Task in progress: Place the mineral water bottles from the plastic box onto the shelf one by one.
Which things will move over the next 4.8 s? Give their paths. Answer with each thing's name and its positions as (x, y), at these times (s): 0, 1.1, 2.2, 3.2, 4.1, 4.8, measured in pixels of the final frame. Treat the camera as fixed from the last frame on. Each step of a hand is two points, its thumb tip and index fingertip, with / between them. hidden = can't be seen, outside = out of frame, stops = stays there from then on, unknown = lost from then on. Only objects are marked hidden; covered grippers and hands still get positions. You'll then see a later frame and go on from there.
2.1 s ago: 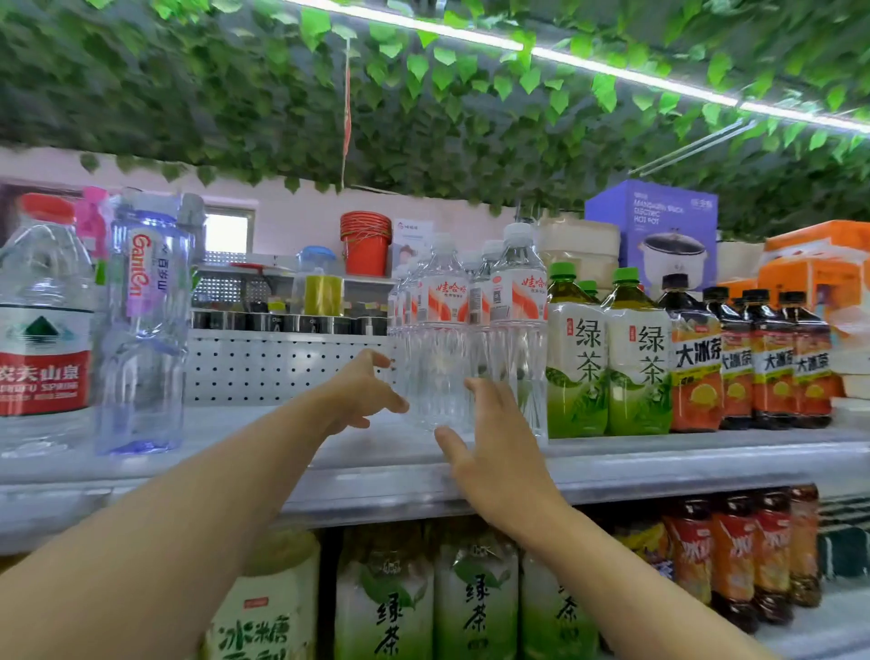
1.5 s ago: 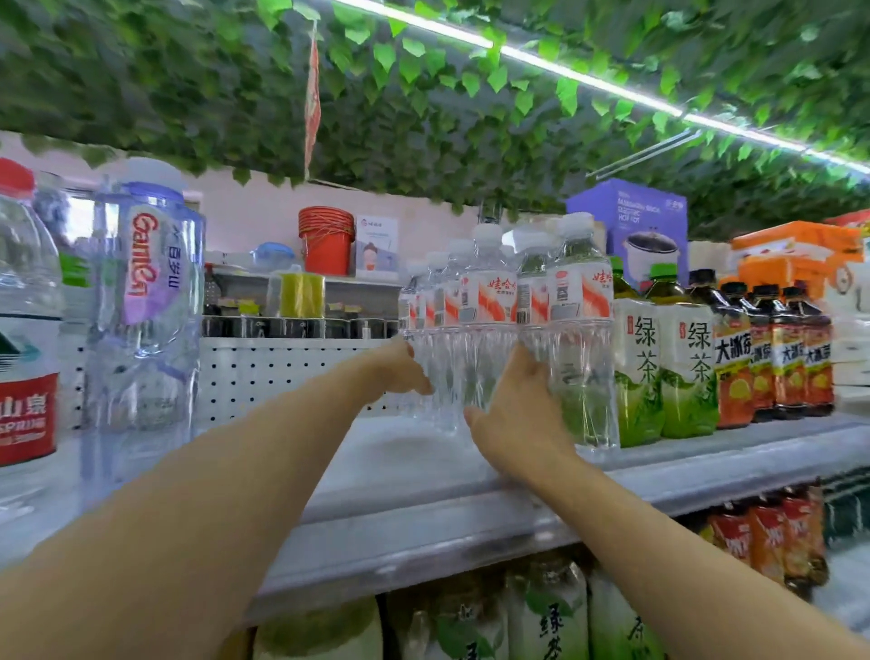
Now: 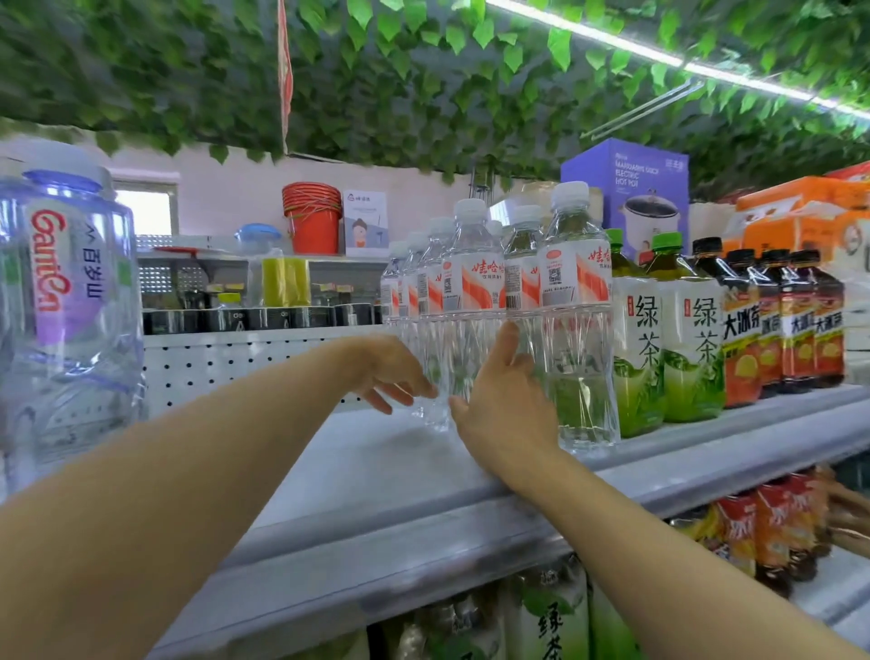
left hand: (430, 396)/(423, 383) (415, 409)/(409, 380) (300, 497)/(273, 428) unknown
right hand: (452, 390)/(508, 312) (449, 388)/(508, 316) (318, 590)/(365, 466) unknown

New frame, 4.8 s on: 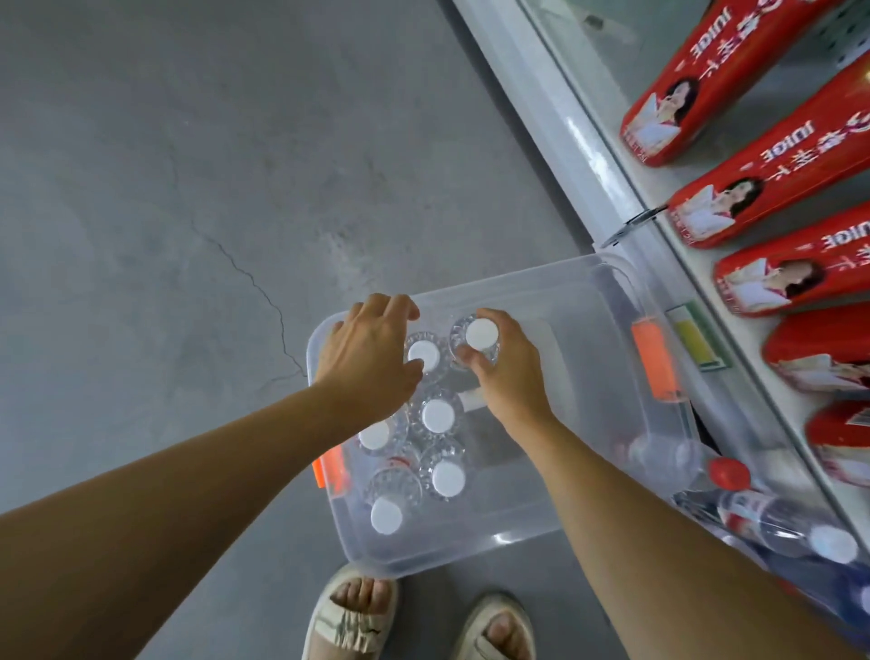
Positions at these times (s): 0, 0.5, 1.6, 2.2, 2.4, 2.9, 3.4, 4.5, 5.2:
clear water bottle with red-and-white label: (474, 343) (631, 335) hidden hidden hidden hidden hidden hidden hidden
left hand: (421, 353)/(414, 302) (523, 318)/(519, 239) unknown
right hand: (458, 345)/(474, 313) (657, 292)/(689, 268) unknown

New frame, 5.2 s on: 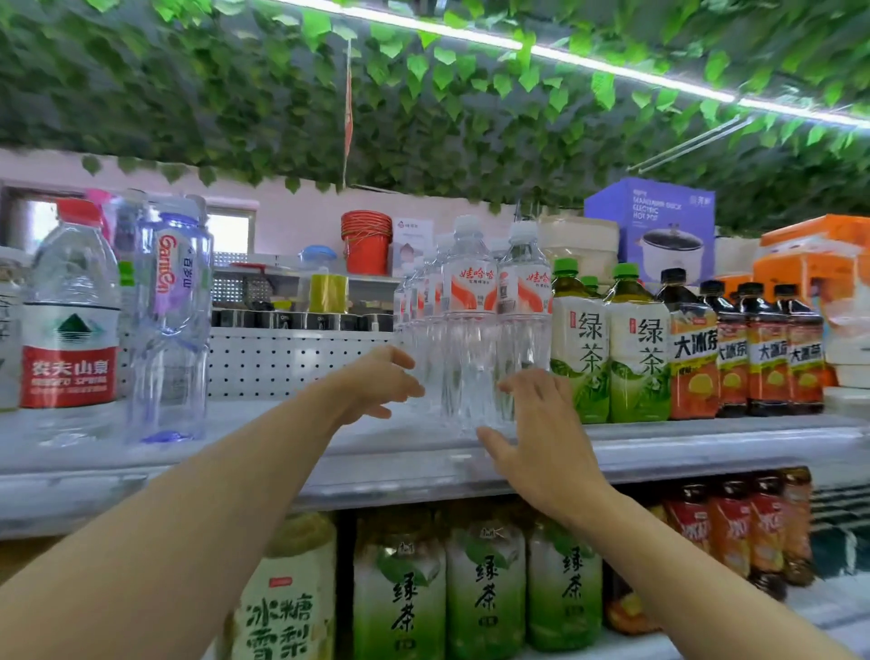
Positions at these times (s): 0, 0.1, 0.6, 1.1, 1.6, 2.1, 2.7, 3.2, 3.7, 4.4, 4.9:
left hand: (421, 392)/(414, 366) (431, 387)/(414, 363) (452, 385)/(433, 371) (432, 397)/(413, 368) (316, 407)/(296, 370) outside unknown
right hand: (473, 416)/(493, 371) (468, 411)/(492, 365) (455, 408)/(493, 357) (447, 417)/(488, 360) (331, 488)/(373, 416) outside unknown

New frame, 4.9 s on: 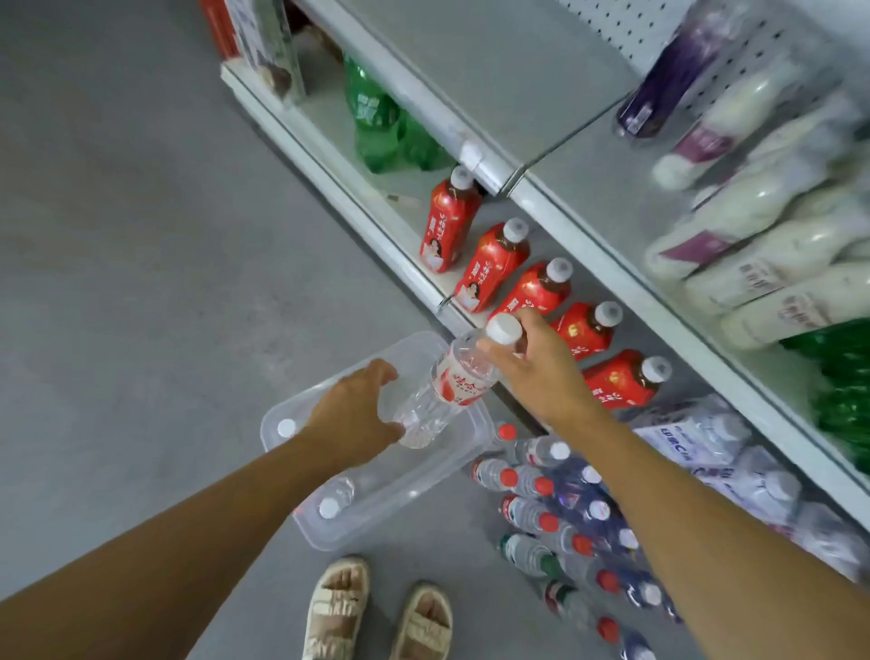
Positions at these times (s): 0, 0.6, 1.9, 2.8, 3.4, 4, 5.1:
left hand: (406, 424)/(397, 370) outside unknown

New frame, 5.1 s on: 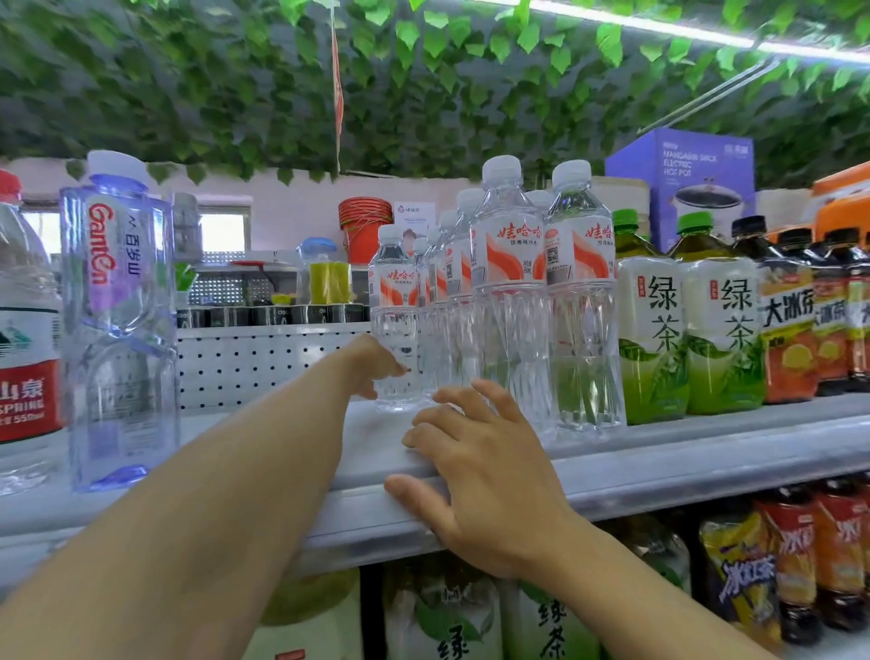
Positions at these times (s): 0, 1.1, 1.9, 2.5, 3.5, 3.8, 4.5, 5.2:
clear water bottle with red-and-white label: (397, 318) (389, 321) (345, 361) stops
left hand: (406, 370)/(387, 367) (384, 354)/(361, 337) outside unknown
right hand: (386, 465)/(413, 456) (387, 471)/(417, 446) outside unknown

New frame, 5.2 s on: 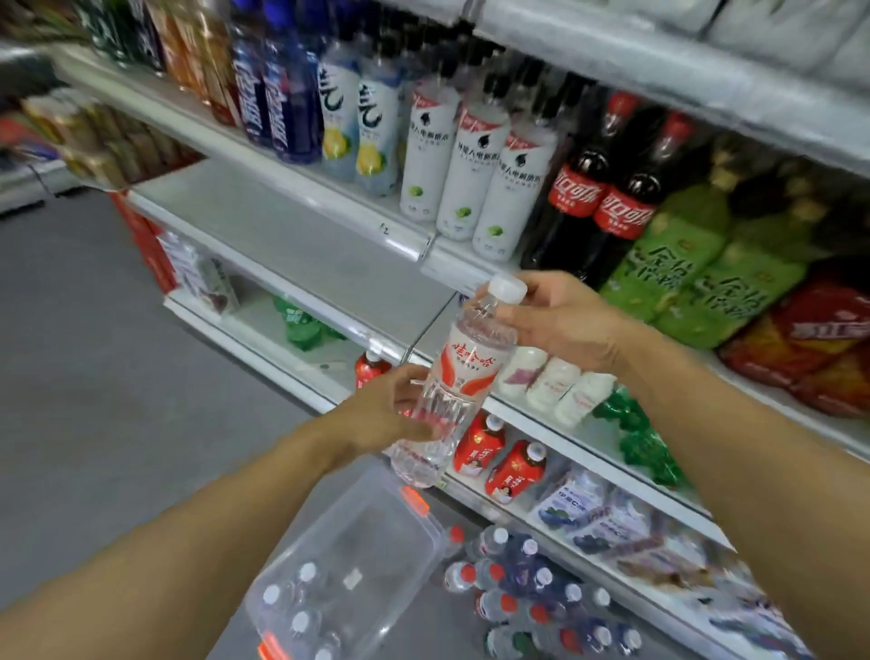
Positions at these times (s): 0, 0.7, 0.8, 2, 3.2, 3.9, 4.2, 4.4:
clear water bottle with red-and-white label: (455, 381) outside outside hidden outside outside outside hidden
left hand: (442, 440)/(435, 377) outside outside unknown
right hand: (489, 317)/(475, 300) outside unknown

